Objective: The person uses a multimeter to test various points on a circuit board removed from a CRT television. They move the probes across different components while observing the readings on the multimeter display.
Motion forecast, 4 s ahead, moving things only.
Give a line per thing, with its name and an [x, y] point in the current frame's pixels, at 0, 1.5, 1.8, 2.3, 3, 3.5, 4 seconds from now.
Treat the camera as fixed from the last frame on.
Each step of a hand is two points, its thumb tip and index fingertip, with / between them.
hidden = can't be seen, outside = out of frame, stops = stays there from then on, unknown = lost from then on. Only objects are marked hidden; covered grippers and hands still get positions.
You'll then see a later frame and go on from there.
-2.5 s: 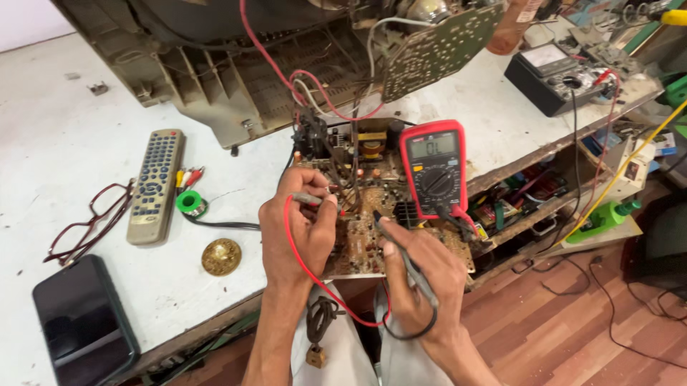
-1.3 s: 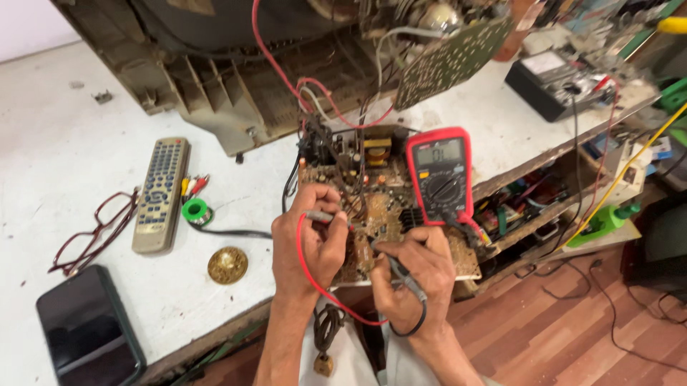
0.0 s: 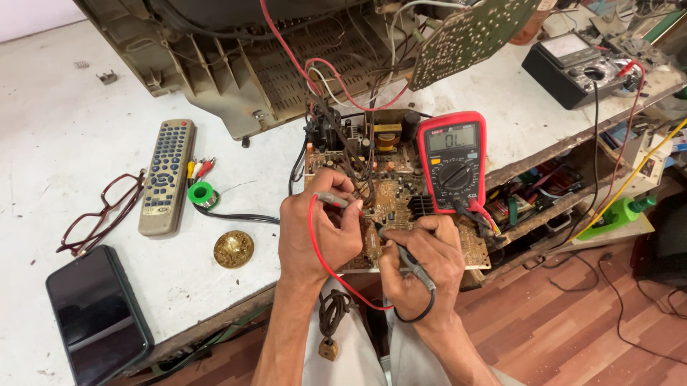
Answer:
grey multimeter probe with red tip and lead: [337, 202] [376, 273] [419, 253] [416, 232] [415, 234] stops
grey multimeter probe with black lead: [409, 261] [397, 267] [342, 228] [332, 205] [335, 198] [335, 201] [335, 204]
left hand: [359, 202]/[348, 190] [367, 234]/[396, 209] [353, 194]/[361, 179] [353, 207]/[352, 203] stops
right hand: [393, 245]/[388, 231] [383, 255]/[385, 220] [417, 219]/[424, 201] [393, 222]/[397, 212] [393, 224]/[396, 216] stops

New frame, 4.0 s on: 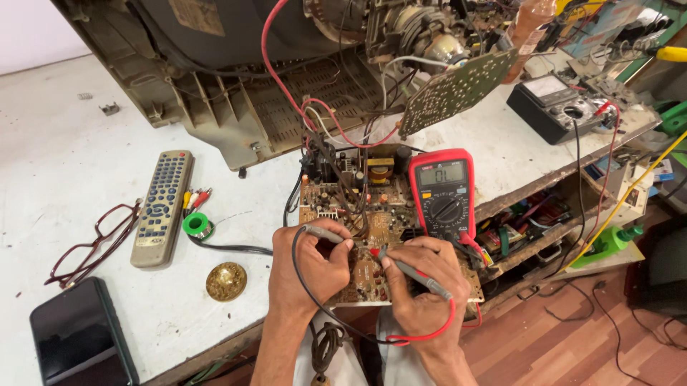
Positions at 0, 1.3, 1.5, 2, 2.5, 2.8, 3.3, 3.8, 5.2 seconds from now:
right hand: [388, 258]/[391, 252] [393, 251]/[399, 247] [390, 255]/[392, 249] [386, 255]/[387, 251] [380, 259]/[380, 252] [381, 259]/[382, 254] [380, 262]/[382, 254] [378, 267]/[375, 253] [381, 261]/[376, 253]

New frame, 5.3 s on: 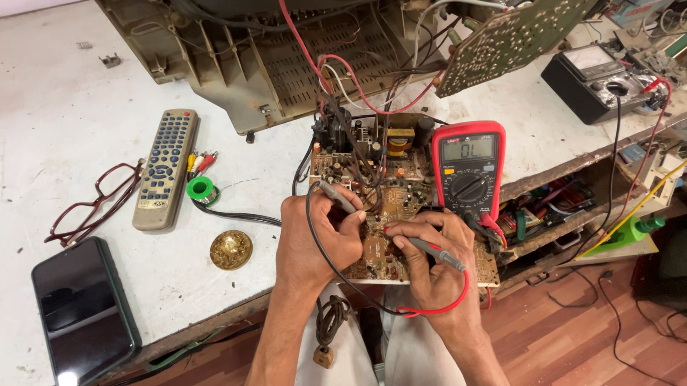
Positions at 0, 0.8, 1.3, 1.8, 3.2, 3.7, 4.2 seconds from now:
grey multimeter probe with red tip and lead: [424, 247] [429, 243] [430, 238] [410, 236] [407, 234] [408, 235] [453, 235]
grey multimeter probe with black lead: [340, 199] [341, 199] [343, 191] [338, 191] [339, 189] [339, 189] [330, 188]
right hand: [395, 238]/[390, 229] [399, 236]/[394, 229] [401, 230]/[400, 224] [387, 233]/[387, 225] [387, 233]/[387, 225] [388, 232]/[388, 225] [420, 225]/[419, 225]

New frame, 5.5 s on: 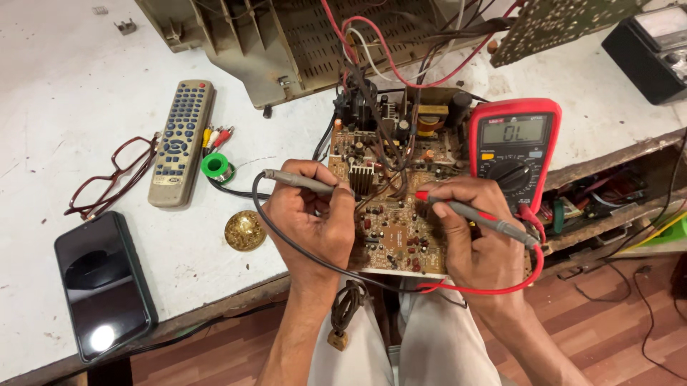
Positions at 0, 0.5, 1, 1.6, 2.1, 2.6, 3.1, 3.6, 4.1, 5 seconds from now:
grey multimeter probe with red tip and lead: [473, 216] [474, 216] [472, 217] [398, 236] [395, 231] [393, 230] [496, 236] [468, 239] [473, 251] [447, 248]
grey multimeter probe with black lead: [305, 183] [312, 187] [315, 188] [315, 188] [317, 187] [314, 191] [318, 189] [325, 188] [325, 189] [295, 188]
left hand: [340, 185]/[334, 185] [343, 189]/[336, 189] [345, 190]/[339, 190] [344, 189]/[340, 191] [344, 191]/[340, 192] [343, 191]/[339, 190] [345, 193]/[343, 191] [355, 195]/[347, 194] [349, 203]/[344, 204] [331, 192]/[325, 196]
right hand: [436, 202]/[439, 194] [440, 199]/[440, 190] [436, 199]/[436, 190] [416, 228]/[390, 175] [407, 229]/[387, 166] [408, 227]/[394, 170] [465, 205]/[450, 172] [433, 226]/[431, 215] [439, 240]/[430, 233] [413, 233]/[410, 223]

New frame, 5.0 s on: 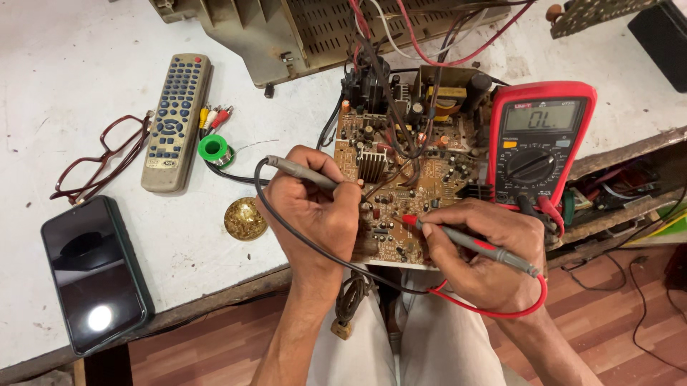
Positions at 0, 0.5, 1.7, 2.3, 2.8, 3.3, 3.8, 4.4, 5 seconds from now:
grey multimeter probe with red tip and lead: [468, 242] [421, 241] [469, 221] [524, 226] [513, 245] [506, 239] [505, 238] stops
grey multimeter probe with black lead: [307, 175] [293, 178] [305, 176] [375, 184] [387, 188] stops
left hand: [345, 180]/[339, 184] [334, 176]/[328, 178] [341, 180]/[337, 180] [402, 198]/[394, 195] [414, 206]/[407, 202] stops
right hand: [431, 225]/[428, 215] [418, 250]/[396, 229] [440, 217]/[426, 190] [496, 202]/[482, 191] [468, 222]/[466, 212] [459, 229]/[462, 216] [458, 228]/[461, 215] [460, 226]/[461, 213] [460, 221]/[463, 211]

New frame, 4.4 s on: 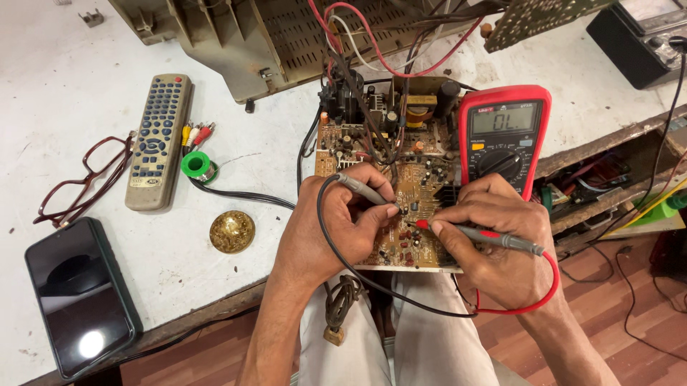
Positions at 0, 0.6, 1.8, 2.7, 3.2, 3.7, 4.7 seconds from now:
grey multimeter probe with red tip and lead: [478, 235] [476, 232] [477, 231] [480, 232] [490, 227] stops
right hand: [436, 227]/[436, 215] [436, 222]/[438, 212] [436, 222]/[438, 212] [436, 226]/[436, 213] [449, 214]/[449, 207] [451, 216]/[448, 208] [453, 220]/[450, 210]

